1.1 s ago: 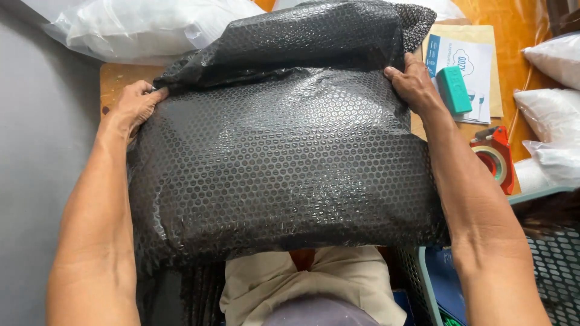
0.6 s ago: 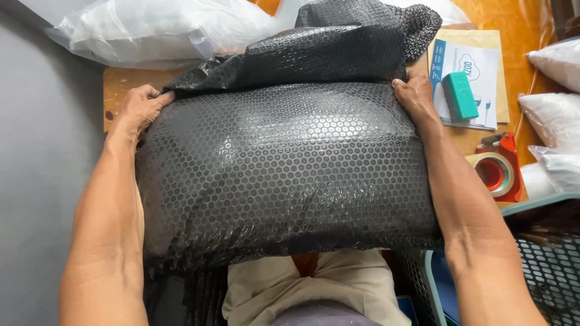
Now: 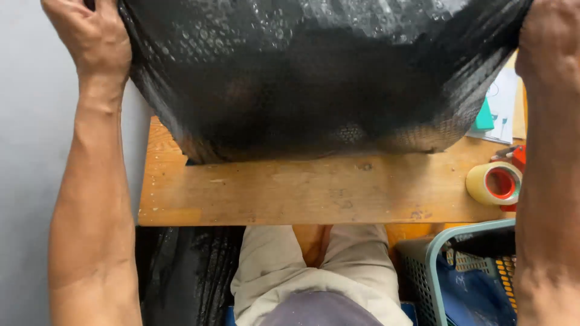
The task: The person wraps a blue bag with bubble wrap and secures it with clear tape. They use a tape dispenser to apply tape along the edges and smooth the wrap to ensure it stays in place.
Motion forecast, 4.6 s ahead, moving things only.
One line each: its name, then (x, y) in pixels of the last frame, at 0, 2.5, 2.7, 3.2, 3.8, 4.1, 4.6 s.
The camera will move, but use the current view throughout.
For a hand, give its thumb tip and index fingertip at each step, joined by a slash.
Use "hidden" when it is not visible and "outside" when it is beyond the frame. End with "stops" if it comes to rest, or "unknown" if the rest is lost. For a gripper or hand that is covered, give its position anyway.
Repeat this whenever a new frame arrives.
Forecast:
black bubble wrap package: (317, 72) (262, 204) (277, 164) (293, 169) (318, 169) (325, 165) (308, 171)
left hand: outside/(89, 4) (186, 267)/(183, 264) (185, 267)/(181, 264) (178, 264)/(178, 266) (206, 266)/(192, 265) (190, 251)/(175, 238) (183, 229)/(176, 227)
right hand: (535, 9)/(529, 14) (166, 137)/(138, 86) (461, 135)/(465, 130) (483, 202)/(492, 190) (470, 176)/(471, 171) (473, 175)/(471, 191) (456, 172)/(455, 171)

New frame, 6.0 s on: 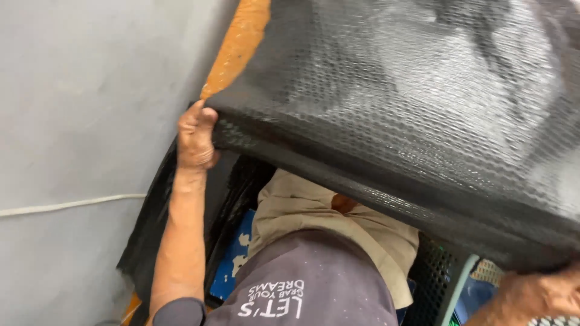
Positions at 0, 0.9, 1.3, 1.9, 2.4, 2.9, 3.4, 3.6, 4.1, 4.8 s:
black bubble wrap package: (408, 109) (413, 104) (413, 86) (405, 92) (428, 104) (414, 96) (423, 88) (412, 83) stops
left hand: (213, 109)/(222, 106) (249, 57)/(250, 57) (274, 20)/(271, 20) (275, 22)/(265, 29) (271, 27)/(264, 35) (273, 17)/(268, 23) outside outside outside outside
right hand: (508, 259)/outside outside/(570, 171) (579, 115)/(578, 112) (567, 116)/outside outside (579, 96)/outside outside outside outside (565, 59)/(566, 60)

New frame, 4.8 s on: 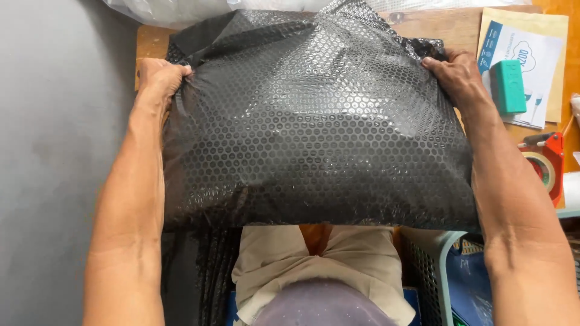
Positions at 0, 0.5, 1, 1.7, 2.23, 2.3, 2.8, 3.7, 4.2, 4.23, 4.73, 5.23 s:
black bubble wrap package: (317, 122) (315, 124) (315, 44) (302, 81) (314, 84) (316, 84) (308, 145) (297, 156) (295, 153) (293, 149) (308, 139) (316, 139)
left hand: (192, 70)/(180, 76) (191, 72)/(180, 76) outside/(23, 39) (36, 89)/(35, 61) (60, 62)/(57, 66) (83, 69)/(68, 85) (123, 202)/(120, 194) (142, 209)/(130, 222) (98, 178)/(65, 171) (99, 178)/(66, 166) (123, 161)/(112, 153) (87, 153)/(82, 168)
right hand: (423, 62)/(425, 60) (425, 63)/(427, 66) outside outside/(552, 45) (575, 40)/(547, 54) (572, 48)/(550, 42) (504, 168)/(501, 182) (485, 196)/(484, 183) (489, 170)/(496, 176) (488, 167)/(504, 172) (488, 125)/(501, 127) (538, 145)/(536, 121)

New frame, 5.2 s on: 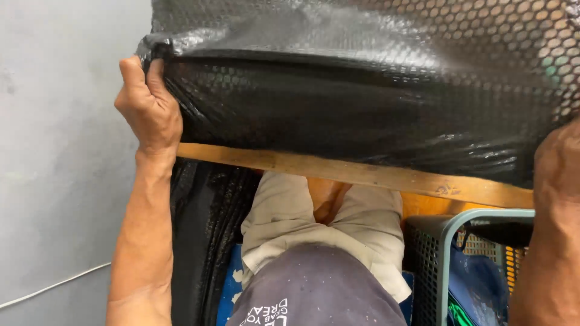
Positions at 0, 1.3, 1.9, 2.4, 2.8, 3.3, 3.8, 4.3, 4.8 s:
black bubble wrap package: (358, 91) (346, 86) (351, 95) (357, 95) (355, 105) (350, 116) (348, 119) (347, 117) (357, 117)
left hand: (154, 60)/(148, 73) (199, 56)/(184, 52) (381, 27)/(361, 18) (372, 27)/(349, 21) (366, 44)/(345, 37) (376, 58)/(360, 37) (364, 68)/(359, 55) (356, 60)/(353, 50) (364, 82)/(366, 64)
right hand: (570, 137)/(573, 113) (501, 68)/(515, 95) (506, 78)/(503, 98) (532, 51)/outside (358, 39)/(367, 44) (369, 71)/(380, 68) (378, 56)/(387, 60) (349, 100)/(368, 64) (351, 105)/(374, 67)

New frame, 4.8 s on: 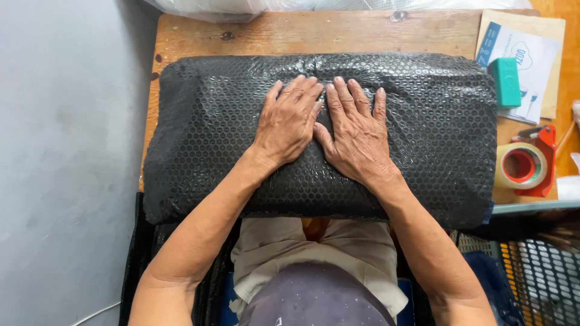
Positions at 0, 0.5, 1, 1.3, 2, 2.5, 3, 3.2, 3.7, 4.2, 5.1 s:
black bubble wrap package: (322, 138) (323, 142) (310, 144) (308, 143) (280, 146) (288, 146) (293, 140) (292, 141) (292, 138) (291, 143) (288, 141)
red tape dispenser with tape roll: (526, 163) (526, 163) (524, 169) (548, 143) (409, 71) (407, 82) (427, 93) (440, 94) (460, 98) (479, 102) (420, 42)
strip of clear tape: hidden hidden hidden hidden hidden hidden (379, 83) (384, 84) (392, 83) (401, 87) (380, 46)
left hand: (322, 104)/(323, 86) (346, 93)/(326, 77) (360, 78)/(330, 54) (372, 70)/(351, 31) (350, 58)/(386, 55) (368, 73)/(375, 57) (373, 81)/(371, 67) (373, 79)/(370, 67) (371, 79)/(367, 67) (372, 78)/(370, 61) (383, 62)/(377, 42)
right hand: (313, 127)/(331, 89) (395, 117)/(413, 79) (511, 174)/(528, 182) (563, 157)/outside (453, 79)/(453, 57) (445, 82)/(436, 65) (476, 91)/(437, 69) (489, 97)/(450, 70) (507, 100)/(466, 74) (530, 100)/(479, 76) (451, 22)/(444, 12)

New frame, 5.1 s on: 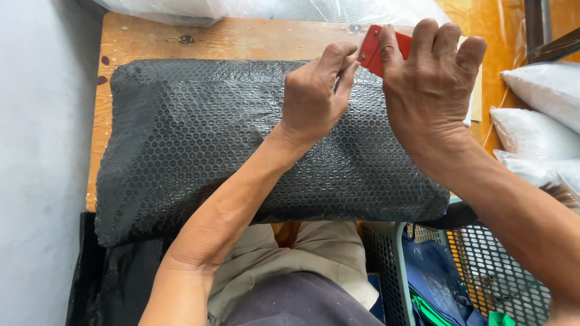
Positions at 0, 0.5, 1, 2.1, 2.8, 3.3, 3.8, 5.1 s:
black bubble wrap package: (272, 145) (287, 141) (294, 141) (284, 147) (299, 144) (297, 145) (289, 143) (282, 142)
red tape dispenser with tape roll: (390, 51) (510, 112) (465, 157) (469, 162) stops
strip of clear tape: (356, 53) (360, 40) (358, 22) (361, 36) (333, 59) (322, 67) (308, 73) (292, 76)
left hand: (361, 67)/(357, 49) (340, 37)/(323, 13) (319, 22)/(318, 4) (314, 3)/outside (295, 95)/(288, 83) (293, 88)/(289, 81) (293, 91)/(288, 84) (287, 84)/(286, 85)
right hand: (414, 34)/(409, 25) (506, 125)/(507, 99) (463, 162)/(483, 156) (375, 34)/(384, 37) (321, 113)/(342, 69) (314, 118)/(330, 71) (316, 76)/(321, 53) (293, 87)/(297, 66)

